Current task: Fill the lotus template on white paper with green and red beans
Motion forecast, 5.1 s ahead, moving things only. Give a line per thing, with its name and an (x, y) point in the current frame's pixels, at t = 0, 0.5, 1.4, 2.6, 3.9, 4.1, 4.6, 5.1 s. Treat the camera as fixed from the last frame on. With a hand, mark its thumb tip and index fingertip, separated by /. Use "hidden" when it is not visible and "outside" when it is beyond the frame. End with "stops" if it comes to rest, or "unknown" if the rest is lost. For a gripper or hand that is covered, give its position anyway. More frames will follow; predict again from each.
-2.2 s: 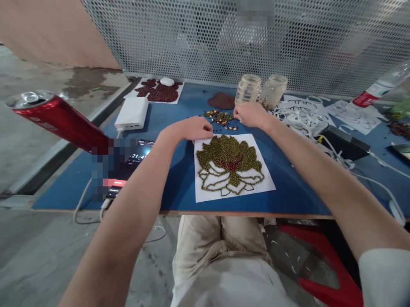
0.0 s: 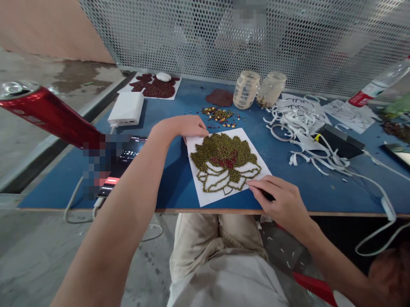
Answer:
right hand: (255, 189)/(242, 189) (264, 171)/(255, 173) (229, 116)/(228, 118) (252, 130)/(250, 132) (251, 183)/(251, 189) (253, 181)/(254, 186) (253, 184)/(250, 190) (258, 192)/(246, 183)

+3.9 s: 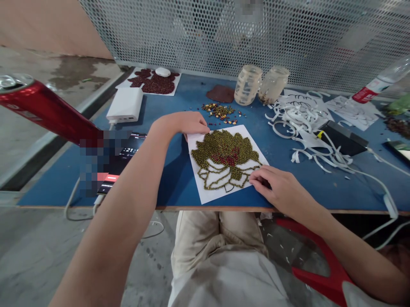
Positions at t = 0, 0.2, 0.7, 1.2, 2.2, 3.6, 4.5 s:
left hand: (205, 136)/(200, 138) (205, 136)/(200, 138) (205, 136)/(200, 138) (204, 137)/(203, 140) (206, 137)/(197, 138) (201, 146)/(200, 149) (201, 145)/(195, 145)
right hand: (253, 180)/(253, 187) (254, 179)/(255, 184) (255, 181)/(251, 187) (260, 190)/(248, 180) (236, 111)/(234, 113) (267, 176)/(266, 180) (263, 174)/(267, 178)

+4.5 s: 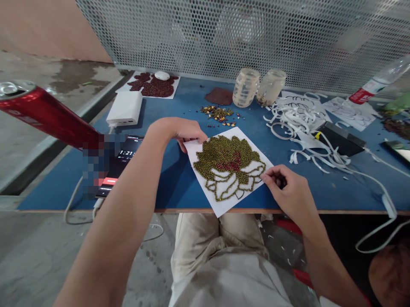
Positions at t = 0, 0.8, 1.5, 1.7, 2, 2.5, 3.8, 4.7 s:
left hand: (200, 147)/(194, 148) (202, 146)/(195, 146) (206, 138)/(199, 141) (206, 137)/(199, 141) (205, 139)/(199, 142) stops
right hand: (262, 175)/(266, 180) (264, 146)/(270, 149) (226, 121)/(225, 123) (231, 118)/(230, 119) (249, 141)/(249, 142) (262, 179)/(261, 183) (256, 177)/(264, 180) (231, 114)/(230, 116)

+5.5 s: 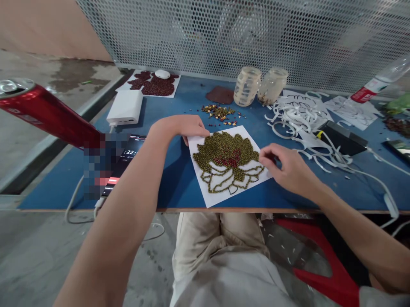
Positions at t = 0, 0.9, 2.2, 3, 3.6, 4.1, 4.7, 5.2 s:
left hand: (205, 140)/(198, 142) (204, 140)/(198, 142) (207, 140)/(199, 142) (206, 140)/(198, 143) (188, 111)/(161, 119) (187, 117)/(167, 110) (211, 129)/(202, 133) (209, 128)/(201, 131)
right hand: (262, 160)/(262, 163) (261, 176)/(262, 181) (235, 111)/(232, 112) (239, 111)/(236, 113) (264, 129)/(263, 129) (263, 141)/(264, 141) (262, 139)/(263, 141) (261, 137)/(261, 140)

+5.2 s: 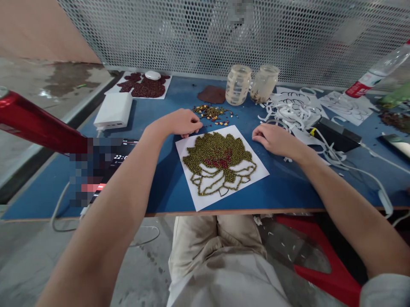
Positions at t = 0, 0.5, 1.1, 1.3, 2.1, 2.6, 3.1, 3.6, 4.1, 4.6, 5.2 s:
right hand: (254, 137)/(255, 140) (251, 178)/(249, 184) (249, 181)/(246, 187) (252, 182)/(250, 187) (222, 118)/(221, 120) (219, 117)/(217, 120) (217, 116)/(218, 119) (244, 166)/(247, 172) (249, 180)/(249, 184) (248, 180)/(251, 184) (256, 141)/(260, 141)

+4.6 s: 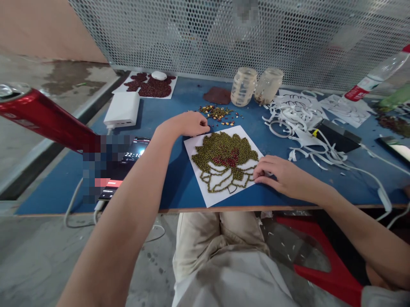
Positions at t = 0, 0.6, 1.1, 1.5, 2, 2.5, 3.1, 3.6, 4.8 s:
right hand: (255, 177)/(257, 182) (263, 140)/(266, 140) (226, 113)/(224, 115) (223, 113)/(223, 114) (229, 110)/(227, 112) (257, 179)/(257, 183) (256, 176)/(259, 180) (257, 178)/(263, 176) (253, 172)/(267, 170)

